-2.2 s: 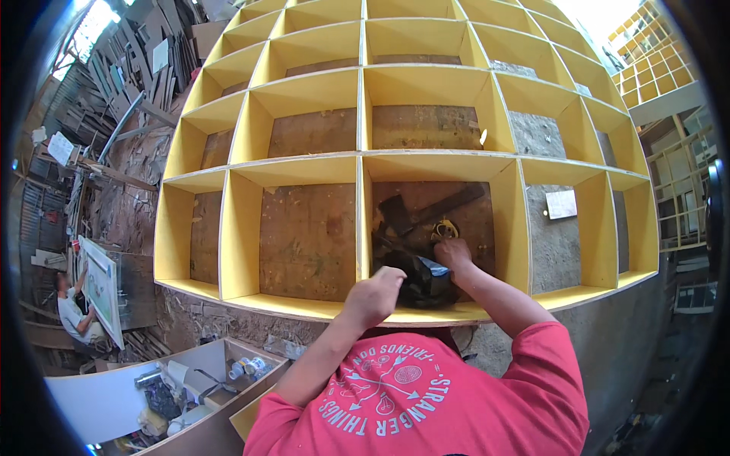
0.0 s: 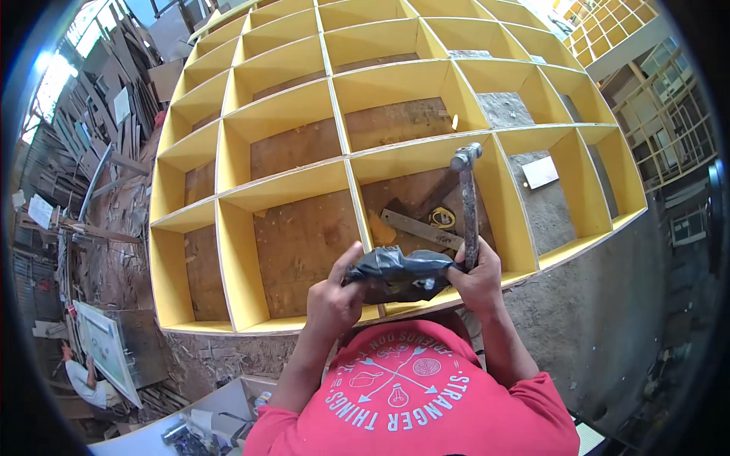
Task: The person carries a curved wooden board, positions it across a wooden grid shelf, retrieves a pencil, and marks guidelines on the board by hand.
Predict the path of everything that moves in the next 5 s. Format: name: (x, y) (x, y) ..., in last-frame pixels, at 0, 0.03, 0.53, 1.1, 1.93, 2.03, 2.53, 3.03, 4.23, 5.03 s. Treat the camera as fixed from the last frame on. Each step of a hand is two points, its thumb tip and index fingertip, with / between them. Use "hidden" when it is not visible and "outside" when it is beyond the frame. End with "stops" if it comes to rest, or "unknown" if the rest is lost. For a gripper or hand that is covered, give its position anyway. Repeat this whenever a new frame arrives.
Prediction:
hammer: (470, 205) (470, 205) (493, 187) (495, 192) (454, 188) (442, 188) (310, 225) (200, 348) (204, 440) (210, 442)
small black plastic bag: (403, 275) (402, 274) (406, 241) (408, 244) (388, 264) (382, 270) (315, 323) (245, 400) (198, 439) (209, 443)
left hand: (356, 289)/(369, 267) (355, 292)/(371, 266) (358, 274)/(371, 236) (366, 282)/(386, 243) (360, 291)/(369, 272) (359, 298)/(366, 281) (306, 349)/(289, 341) (243, 407)/(239, 410) (196, 441)/(200, 438) (210, 445)/(215, 446)
right hand: (445, 266)/(462, 263) (445, 265)/(463, 262) (458, 248)/(478, 244) (460, 250)/(478, 244) (431, 253)/(452, 247) (425, 255)/(445, 247) (339, 309)/(353, 285) (240, 387)/(239, 371) (194, 426)/(190, 419) (188, 433)/(188, 435)

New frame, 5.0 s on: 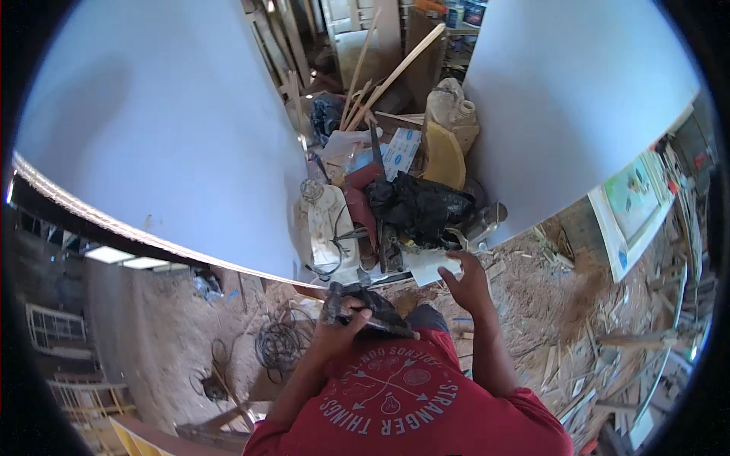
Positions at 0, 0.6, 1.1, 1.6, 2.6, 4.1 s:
hammer: (365, 320) (406, 332) (392, 345) (390, 347) (362, 375) (224, 394)
small black plastic bag: (371, 311) (414, 313) (394, 334) (386, 337) (373, 377) (254, 430)
large crumpled black plastic bag: (420, 209) (405, 208) (417, 166) (417, 188) hidden hidden
left hand: (365, 313)/(360, 309) (402, 322)/(393, 319) (385, 340)/(377, 335) (381, 340)/(376, 338) (374, 365)/(366, 362) (242, 435)/(229, 429)
right hand: (440, 274)/(448, 258) (417, 224)/(411, 203) (431, 173)/(444, 147) (426, 251)/(424, 233) (403, 359)/(389, 349) (247, 402)/(241, 397)

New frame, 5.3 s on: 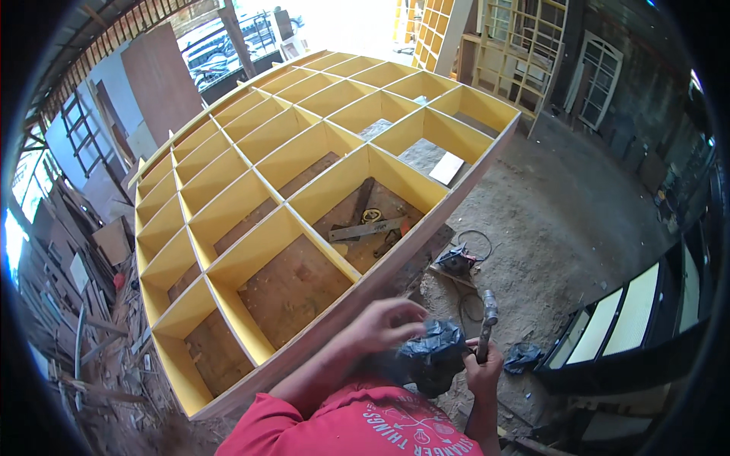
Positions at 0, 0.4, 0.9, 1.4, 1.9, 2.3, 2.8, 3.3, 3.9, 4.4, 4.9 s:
hammer: (485, 333) (513, 284) (530, 240) (561, 196) (578, 164) (565, 117) (526, 87) (479, 68) (434, 48) (397, 40) (371, 33)
small black plastic bag: (433, 356) (469, 313) (489, 265) (537, 225) (561, 191) (554, 143) (523, 107) (487, 84) (436, 62) (401, 51) (373, 45)
metal try square with orange corner: (372, 228) (372, 228) (373, 229) (431, 117) (530, 122) (544, 101) (529, 83) (480, 64) (437, 44) (400, 38) (372, 25)
left hand: (424, 330)/(425, 314) (367, 242)/(364, 232) (371, 237)/(366, 225) (416, 141)/(408, 137) (530, 138)/(528, 139) (547, 111)/(543, 114) (530, 93)/(523, 93) (487, 71)/(484, 74) (440, 51)/(436, 54) (406, 43)/(405, 47) (375, 29)/(374, 33)
right hand: (469, 354)/(470, 347) (502, 304)/(501, 296) (520, 255)/(521, 250) (562, 210)/(559, 206) (579, 174)/(576, 170) (567, 125)/(563, 121) (529, 92)/(526, 91) (486, 72)/(483, 72) (438, 52)/(435, 52) (401, 42)/(399, 42) (374, 35)/(373, 35)

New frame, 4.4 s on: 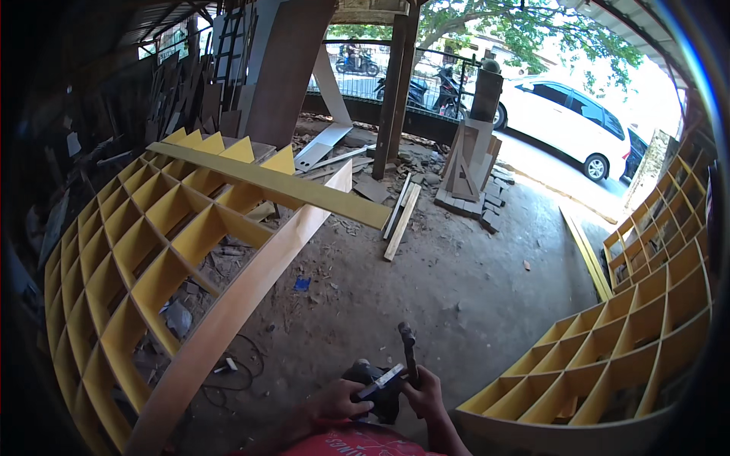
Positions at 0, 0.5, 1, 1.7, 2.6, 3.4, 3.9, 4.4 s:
hammer: (411, 363) (474, 246) (459, 175) (400, 128) (304, 112) (248, 121) (232, 136) (237, 155)
small black plastic bag: (371, 388) (438, 276) (448, 201) (396, 149) (308, 125) (255, 130) (242, 139) (242, 139)
metal try square with orange corner: (383, 381) (463, 254) (439, 190) (381, 133) (301, 132) (246, 152) (251, 168) (248, 159)
left hand: (374, 405)/(369, 400) (452, 258)/(444, 262) (445, 191)/(438, 198) (386, 133)/(382, 142) (309, 126)/(308, 133) (256, 146)/(255, 153) (259, 159)/(257, 164) (255, 151)/(255, 155)
right hand: (400, 381)/(401, 373) (466, 261)/(465, 260) (457, 184)/(456, 185) (400, 135)/(400, 136) (307, 116)/(307, 117) (252, 123)/(251, 124) (235, 136)/(234, 138) (241, 153)/(238, 156)

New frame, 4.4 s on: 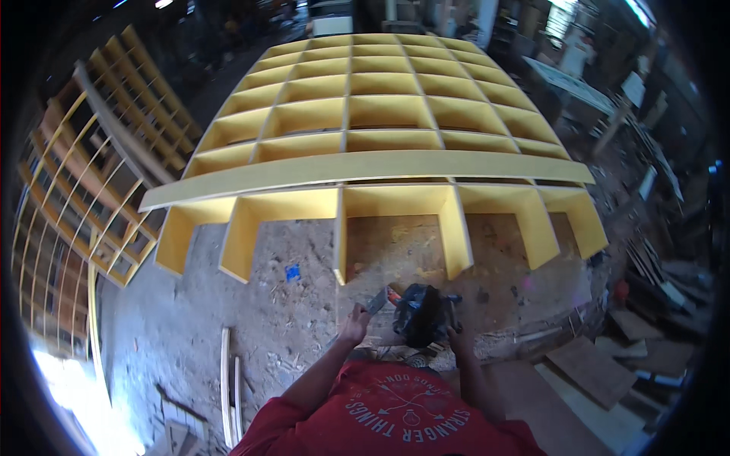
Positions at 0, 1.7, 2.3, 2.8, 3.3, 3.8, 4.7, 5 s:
hammer: (453, 320) (445, 317) (453, 285) (447, 291) (453, 295) (452, 293) (447, 297) (446, 304)
long yellow wooden board: (371, 165) (409, 169) (411, 179) (404, 183) (412, 182) (409, 181) (376, 190) (376, 190)
left hand: (372, 318)/(367, 313) (378, 186)/(369, 163) (373, 190)/(370, 152) (343, 193)/(345, 157) (336, 195)/(339, 160) (333, 197)/(336, 161) (296, 199)/(293, 185) (296, 197)/(295, 182)
right hand: (447, 328)/(454, 323) (459, 302)/(454, 308) (446, 271)/(446, 282) (440, 280)/(440, 290) (447, 285)/(446, 296) (445, 284)/(444, 294) (434, 287)/(437, 296) (434, 255)/(440, 262)

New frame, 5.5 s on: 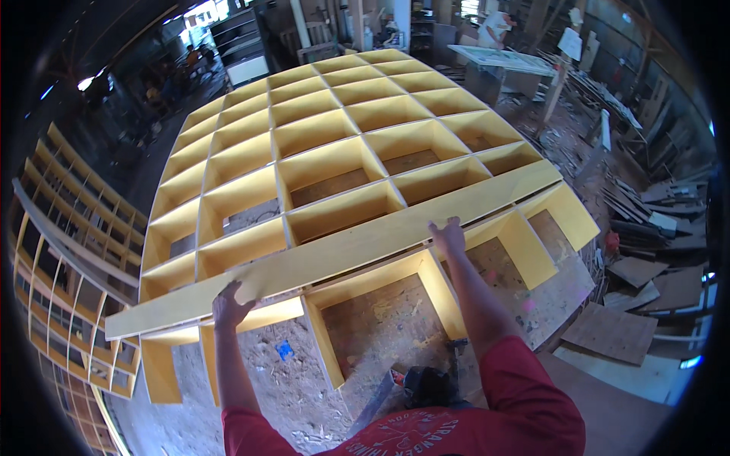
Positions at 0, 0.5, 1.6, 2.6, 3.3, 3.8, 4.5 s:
long yellow wooden board: (348, 249) (375, 238) (397, 235) (402, 224) (410, 229) (440, 217) (477, 198)
left hand: (257, 304)/(242, 282) (386, 270)/(364, 227) (396, 266)/(380, 229) (364, 262)/(335, 227) unknown
right hand: (427, 225)/(446, 221) (422, 233)/(452, 232) (443, 250)/(462, 240) (587, 251)/(585, 254) (555, 186)/(555, 184) stops

